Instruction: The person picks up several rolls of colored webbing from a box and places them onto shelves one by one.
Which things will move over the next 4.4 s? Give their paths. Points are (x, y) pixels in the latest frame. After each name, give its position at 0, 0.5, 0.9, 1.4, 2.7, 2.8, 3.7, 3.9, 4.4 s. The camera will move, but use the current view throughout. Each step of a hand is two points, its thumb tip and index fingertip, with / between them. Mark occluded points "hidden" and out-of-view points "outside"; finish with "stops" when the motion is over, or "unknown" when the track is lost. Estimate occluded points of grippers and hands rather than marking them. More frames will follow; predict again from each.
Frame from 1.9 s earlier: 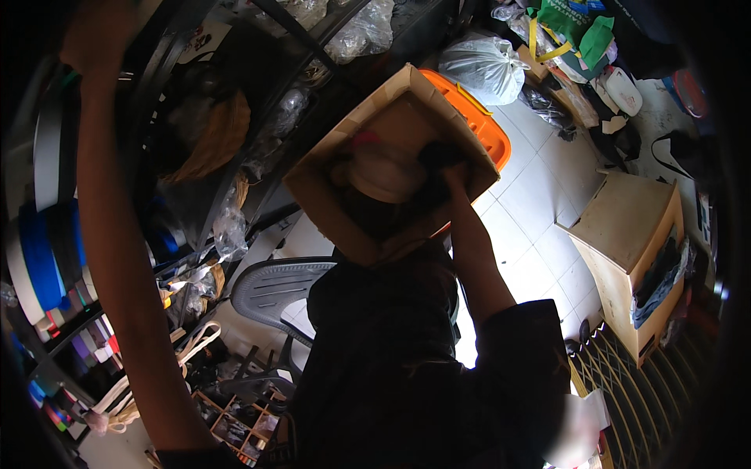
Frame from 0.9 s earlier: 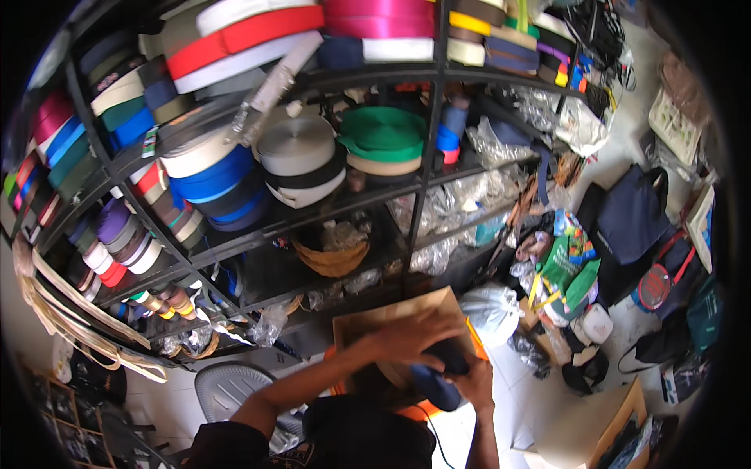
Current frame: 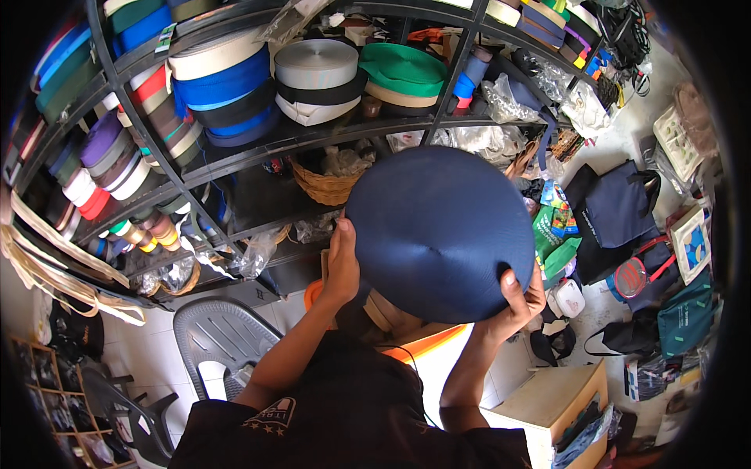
navy blue webbing roll: (439, 237) (453, 215) (479, 222) (422, 148) (416, 54) (406, 52) hidden hidden hidden
large taupe webbing roll: (391, 315) (391, 315) (391, 315) (391, 315) (391, 315) (391, 315) (391, 315) (391, 315) (371, 294)
left hand: (339, 222)/(356, 212) (356, 205)/(364, 180) (379, 208)/(377, 159) (375, 165)/(339, 142) (397, 48)/(388, 52) (391, 53)/(383, 58) unknown
right hand: (505, 274)/(520, 247) (525, 264)/(536, 243) (534, 276)/(526, 244) (475, 182)/(461, 166) (417, 53)/(419, 53) (410, 68)/(410, 68) (398, 336)/(402, 333) (390, 323)/(398, 315) (368, 307)/(377, 297)

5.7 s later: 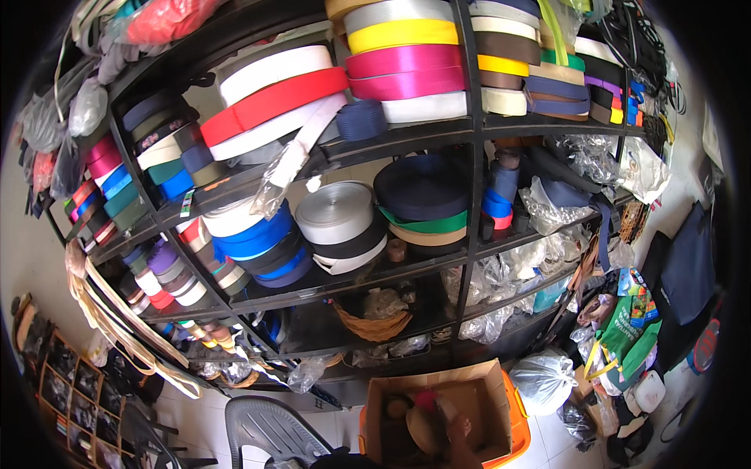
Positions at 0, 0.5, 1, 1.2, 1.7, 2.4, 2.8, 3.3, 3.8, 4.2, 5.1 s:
large taupe webbing roll: (447, 413) (448, 415) (423, 405) (405, 365) (295, 310) (253, 105) (197, 133) (176, 140) (173, 134) (201, 113) (273, 48)
left hand: outside (380, 430)/(376, 403) (365, 413)/(374, 390) (338, 396)/(340, 372) (238, 351)/(257, 335) (146, 128)/(174, 123) (129, 150)/(149, 144) (113, 161)/(127, 155) (114, 164)/(126, 157) (140, 128)/(152, 124) (224, 32)/(241, 66)
right hand: (445, 424)/(458, 418) (458, 428)/(476, 413) (474, 464)/(524, 417) (463, 445)/(517, 395) (385, 382)/(438, 331) (295, 62)/(311, 36) (296, 65)/(322, 49) (265, 85)/(286, 60) (261, 91)/(283, 56) (276, 87)/(290, 60) (295, 12)/(313, 21)

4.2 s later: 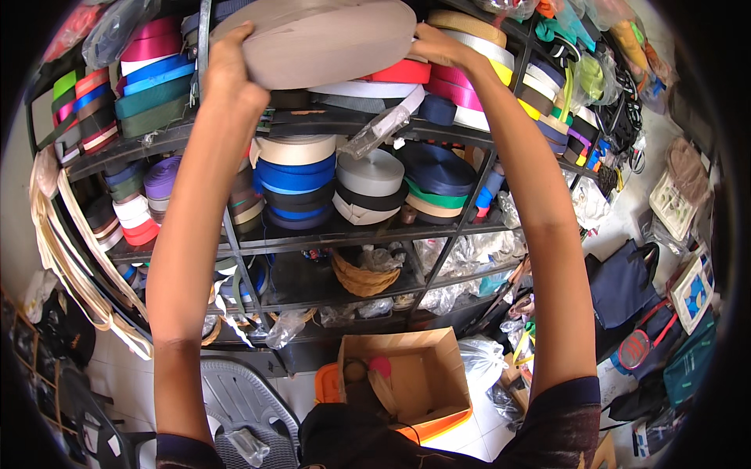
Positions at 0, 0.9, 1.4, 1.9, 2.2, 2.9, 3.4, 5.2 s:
large taupe webbing roll: (315, 41) (387, 20) (384, 26) hidden hidden hidden hidden (388, 24)
tan webbing roll: (383, 393) (383, 393) (383, 393) (383, 393) (383, 393) (383, 393) (384, 379) (456, 255)
left hand: (256, 21)/(253, 25) outside/(348, 18) (371, 30)/(354, 31) (355, 0)/(332, 8) (369, 242)/(368, 242) (299, 384)/(299, 386) (264, 421)/(265, 423) (73, 361)/(51, 387)
right hand: (386, 54)/(388, 36) (429, 9)/(421, 16) (422, 5)/(418, 25) outside/(436, 8) (443, 259)/(438, 254) (375, 407)/(385, 394) (370, 401)/(381, 390) (493, 298)/(485, 278)

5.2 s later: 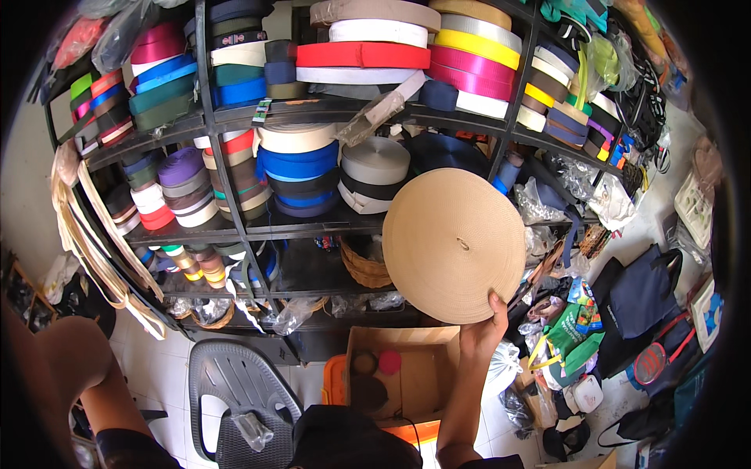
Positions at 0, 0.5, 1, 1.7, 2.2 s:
tan webbing roll: (454, 246) (435, 116) (408, 25) outside outside
right hand: (497, 295)/(491, 274) (525, 166)/(508, 144) (475, 25)/(467, 23) outside outside

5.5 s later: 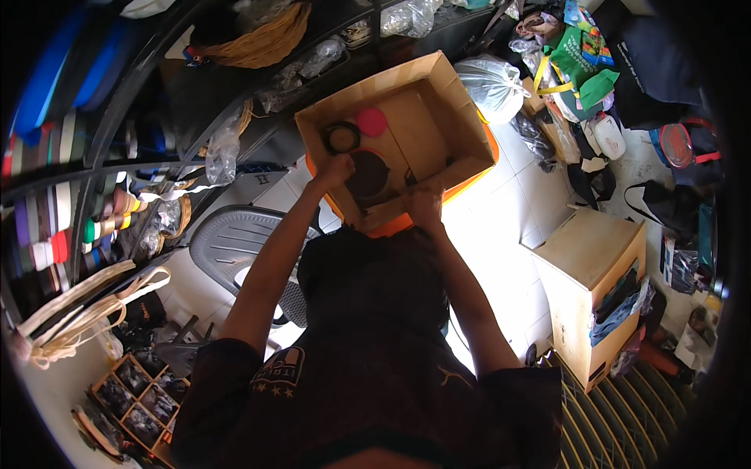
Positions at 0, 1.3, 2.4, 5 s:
dark brown webbing roll: (366, 174) (370, 197) (290, 75) hidden
left hand: (351, 170)/(351, 167) (372, 172)/(373, 168) (256, 105)/(239, 70) (361, 176)/(358, 154)
right hand: (406, 196)/(410, 194) (401, 196)/(407, 190) (358, 76)/(382, 32) (435, 283)/(440, 278)

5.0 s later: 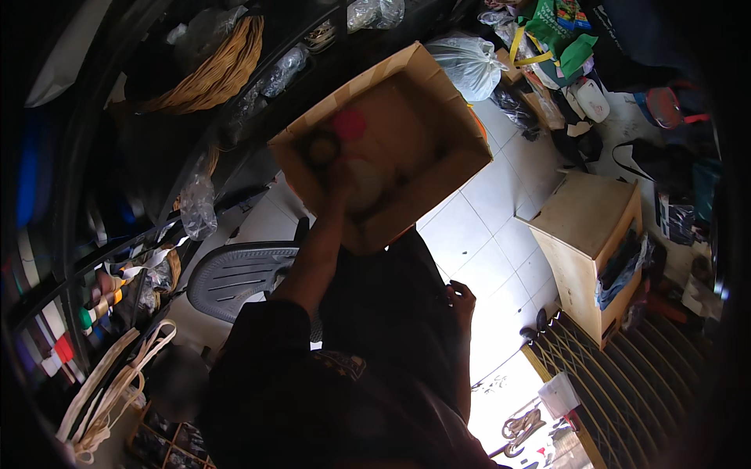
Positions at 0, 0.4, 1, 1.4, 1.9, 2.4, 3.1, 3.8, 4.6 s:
cream webbing roll: (361, 183) (363, 190) (380, 190) (384, 218) (379, 212) (387, 198) (342, 218) (437, 362) (368, 303)
left hand: (351, 183)/(345, 160) (355, 187)/(350, 170) (374, 197)/(377, 181) (374, 226)/(372, 208) (372, 217)/(368, 197) (376, 204)/(363, 173) (314, 201)/(290, 147) (340, 251)/(308, 221) (289, 231)/(276, 201)
right hand: (447, 289)/(452, 283) (464, 290)/(468, 284) (461, 231)/(460, 223) (399, 227)/(393, 196) (387, 212)/(385, 192) (394, 193)/(394, 177) (424, 143)/(411, 100) (491, 239)/(502, 215) (454, 198)/(449, 162)

